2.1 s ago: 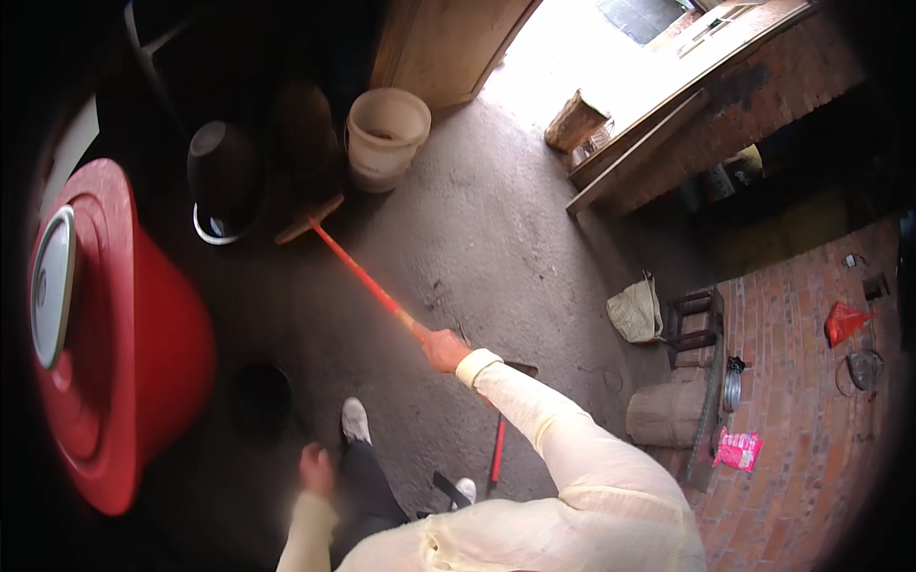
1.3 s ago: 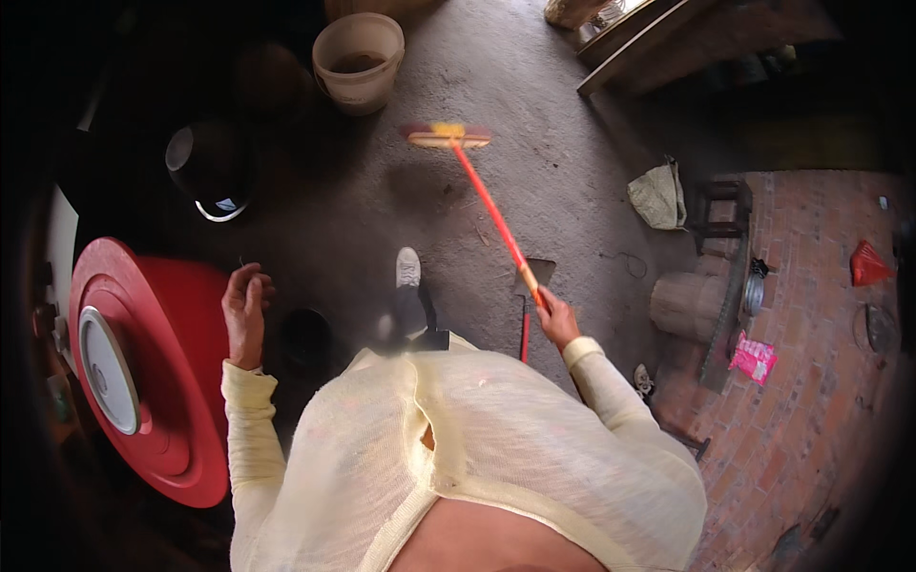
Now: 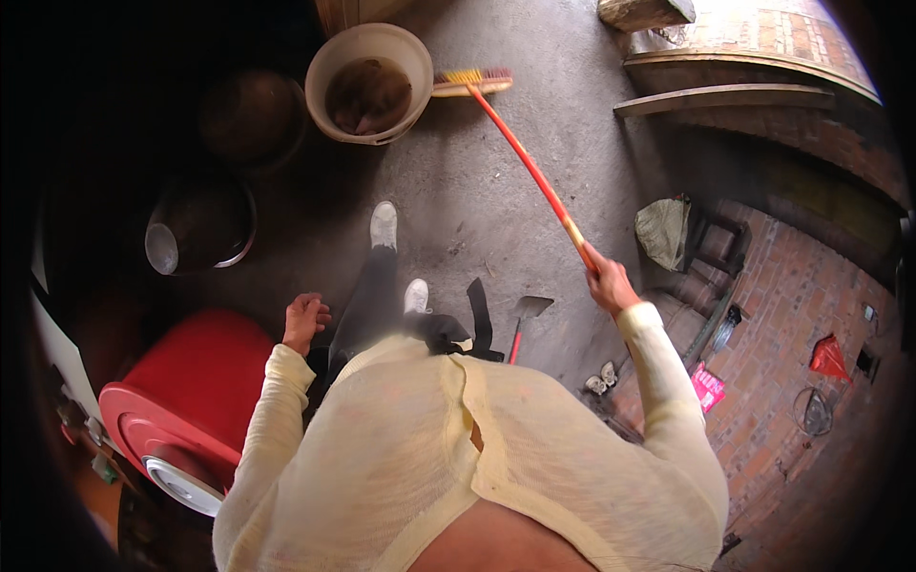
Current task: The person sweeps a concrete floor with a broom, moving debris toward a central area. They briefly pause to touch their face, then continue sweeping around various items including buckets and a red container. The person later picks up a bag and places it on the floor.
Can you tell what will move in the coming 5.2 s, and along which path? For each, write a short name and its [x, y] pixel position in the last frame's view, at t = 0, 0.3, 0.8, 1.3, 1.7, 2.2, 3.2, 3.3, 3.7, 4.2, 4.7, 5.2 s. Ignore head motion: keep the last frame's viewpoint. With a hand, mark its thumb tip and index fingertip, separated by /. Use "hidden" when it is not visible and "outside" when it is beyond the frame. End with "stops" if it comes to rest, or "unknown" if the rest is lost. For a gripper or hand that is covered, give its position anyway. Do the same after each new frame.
red-handled broom: [524, 157] [513, 217] [502, 185] [537, 269] [509, 341] [411, 297] [501, 357] [481, 364] [355, 343] [472, 367] [493, 359] [508, 350]
left hand: [316, 301]/[321, 297] [317, 302]/[322, 299] [316, 327]/[318, 322] [361, 392]/[362, 385] [367, 414]/[367, 407] [340, 439]/[341, 432] [354, 422]/[356, 416] [355, 424]/[357, 418] [334, 460]/[333, 451] outside outside outside
right hand: [594, 278]/[588, 248] [593, 329]/[586, 302] [562, 296]/[558, 271] [584, 357]/[584, 338] [577, 415]/[573, 395] [506, 348]/[494, 332] [575, 430]/[570, 411] [567, 434]/[559, 416] [459, 367]/[444, 354] [552, 438]/[546, 422] [549, 424]/[546, 410] [549, 410]/[547, 397]

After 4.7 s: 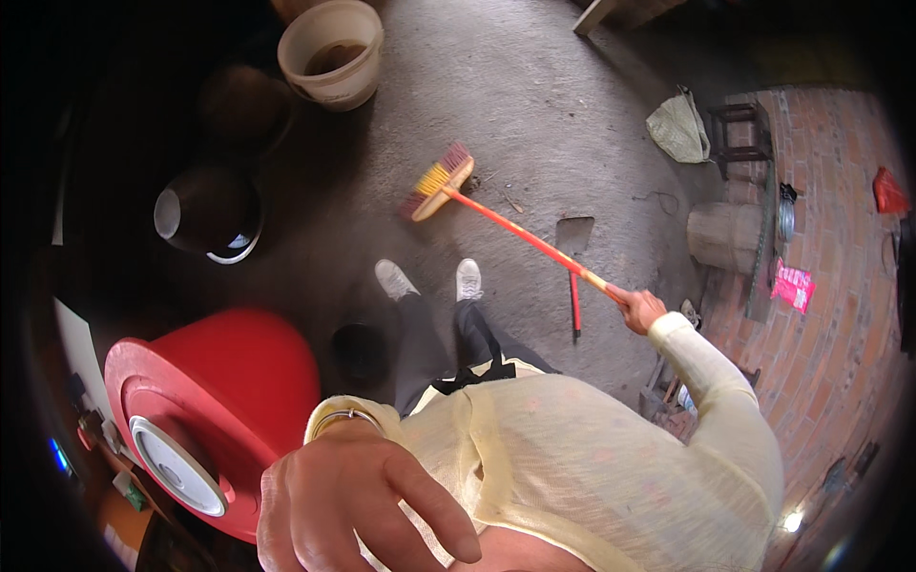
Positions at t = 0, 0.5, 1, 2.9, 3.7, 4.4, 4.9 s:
red-handled broom: [515, 230] [528, 209] [593, 258] [556, 52] [609, 56] [582, 36] outside
left hand: outside [624, 512]/[635, 512] [796, 385]/[793, 376] [358, 124]/[361, 127] [412, 50]/[414, 53] outside outside
right hand: [623, 304]/[611, 285] [618, 289]/[608, 271] [658, 351]/[656, 332] [628, 118]/[619, 103] [672, 115]/[667, 108] [612, 68]/[611, 72] [605, 7]/[602, 3]

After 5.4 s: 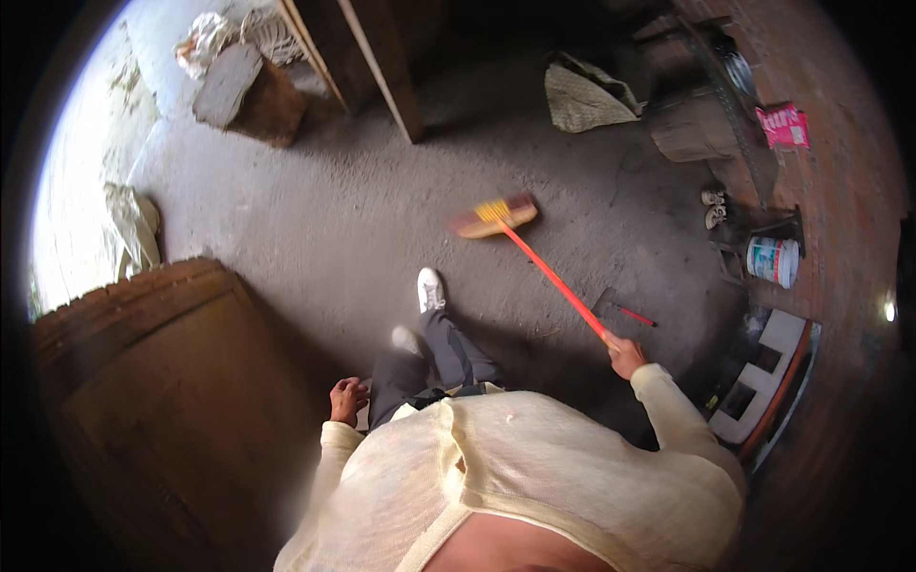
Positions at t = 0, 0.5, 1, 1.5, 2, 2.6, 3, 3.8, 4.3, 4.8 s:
red-handled broom: [545, 269] [517, 154] [547, 227] [564, 201] [592, 233] [557, 235] [535, 197] [576, 263] [562, 186] [554, 302]
left hand: [354, 382]/[357, 381] [326, 319]/[330, 317] [309, 248]/[314, 252] [305, 227]/[309, 231] [333, 238]/[337, 242] [351, 243]/[354, 246] [319, 247]/[323, 249] [338, 238]/[342, 240] [342, 233]/[345, 236] [341, 231]/[345, 235]
right hand: [610, 348]/[604, 331] [568, 250]/[567, 232] [581, 320]/[582, 311] [582, 294]/[584, 282] [599, 324]/[600, 321] [577, 355]/[580, 337] [556, 296]/[555, 278] [579, 354]/[581, 346] [580, 288]/[582, 269] [568, 402]/[568, 389]

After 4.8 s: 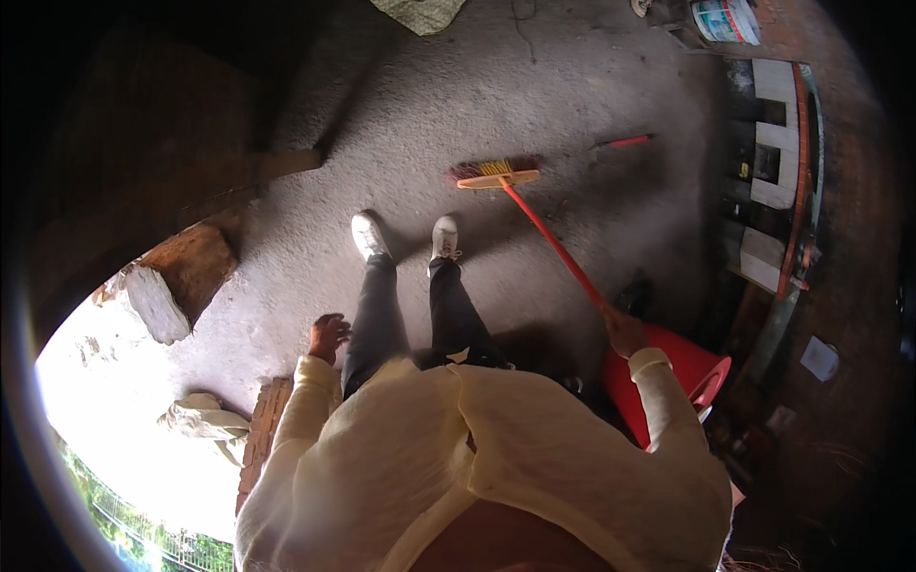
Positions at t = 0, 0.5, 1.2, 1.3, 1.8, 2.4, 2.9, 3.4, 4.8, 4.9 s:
red-handled broom: [545, 232] [461, 224] [523, 247] [498, 243] [577, 264] [452, 141] [593, 256] [546, 104] [661, 47] [665, 34]
left hand: [338, 319]/[343, 315] [346, 370]/[349, 364] [383, 386]/[385, 379] [379, 388]/[381, 382] [388, 371]/[391, 365] [386, 395]/[387, 389] [395, 313]/[397, 308] [358, 211]/[361, 212] [472, 14]/[471, 20] [472, 8]/[472, 15]
right hand: [607, 318]/[603, 303] [553, 283]/[540, 269] [603, 318]/[594, 303] [580, 304]/[569, 288] [643, 339]/[637, 323] [519, 194]/[507, 180] [630, 337]/[627, 324] [602, 173]/[590, 155] [719, 107]/[709, 98] [725, 95]/[717, 87]

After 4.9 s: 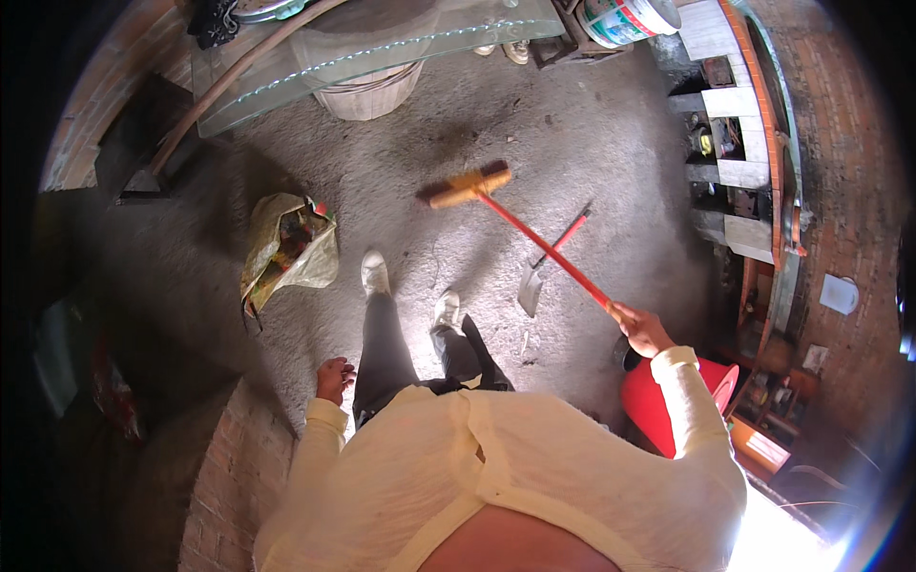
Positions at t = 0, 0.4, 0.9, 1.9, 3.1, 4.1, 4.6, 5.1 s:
red-handled broom: [532, 237] [513, 186] [543, 211] [577, 136] [525, 213] [497, 236] [480, 221] [475, 244]
left hand: [340, 364]/[345, 360] [321, 348]/[324, 347] [521, 248]/[513, 257] [564, 170]/[558, 176] [504, 258]/[498, 262] [477, 280]/[469, 284] [464, 262]/[458, 265] [457, 297]/[452, 301]
right hand: [620, 315]/[611, 299] [572, 274]/[564, 258] [553, 333]/[561, 308] [600, 219]/[593, 214] [522, 344]/[519, 330] [483, 368]/[480, 354] [477, 358]/[471, 341] [467, 406]/[467, 386]

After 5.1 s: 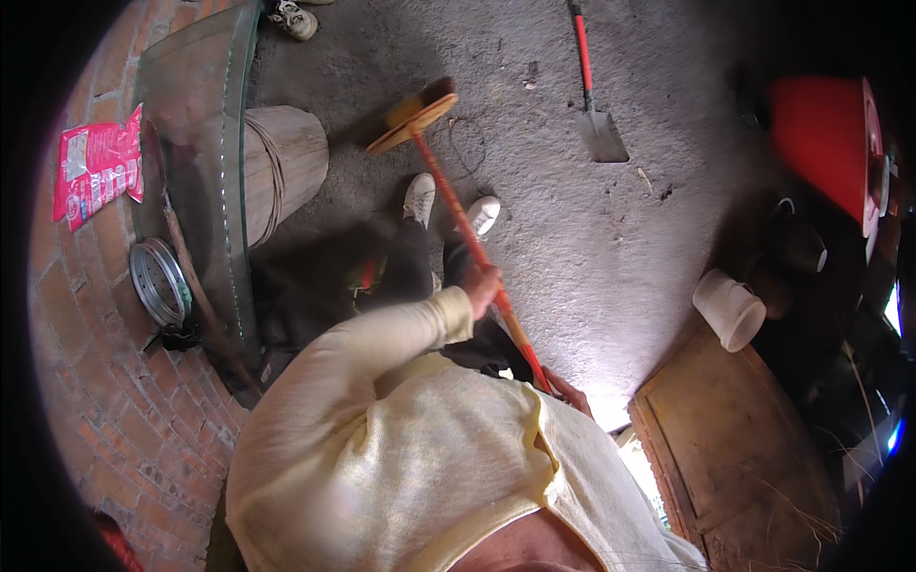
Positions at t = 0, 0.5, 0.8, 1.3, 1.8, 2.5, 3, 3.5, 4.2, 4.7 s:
red-handled broom: [462, 222] [492, 183] [387, 134] [401, 162] [432, 157] [522, 80] [426, 32] [439, 25] [560, 146] [499, 145]
left hand: [501, 269]/[500, 277] [528, 238]/[526, 244] [423, 154]/[425, 160] [458, 194]/[458, 198] [492, 192]/[491, 200] [551, 130]/[545, 139] [462, 60]/[461, 69] [474, 64]/[473, 78] [608, 203]/[602, 214] [524, 156]/[526, 163]
right hand: [549, 399]/[549, 370] [565, 381]/[570, 348] [486, 262]/[481, 231] [528, 322]/[522, 286] [565, 324]/[560, 288] [583, 243]/[584, 219] [495, 128]/[499, 114] [521, 156]/[519, 136] [667, 330]/[659, 291] [603, 271]/[595, 242]

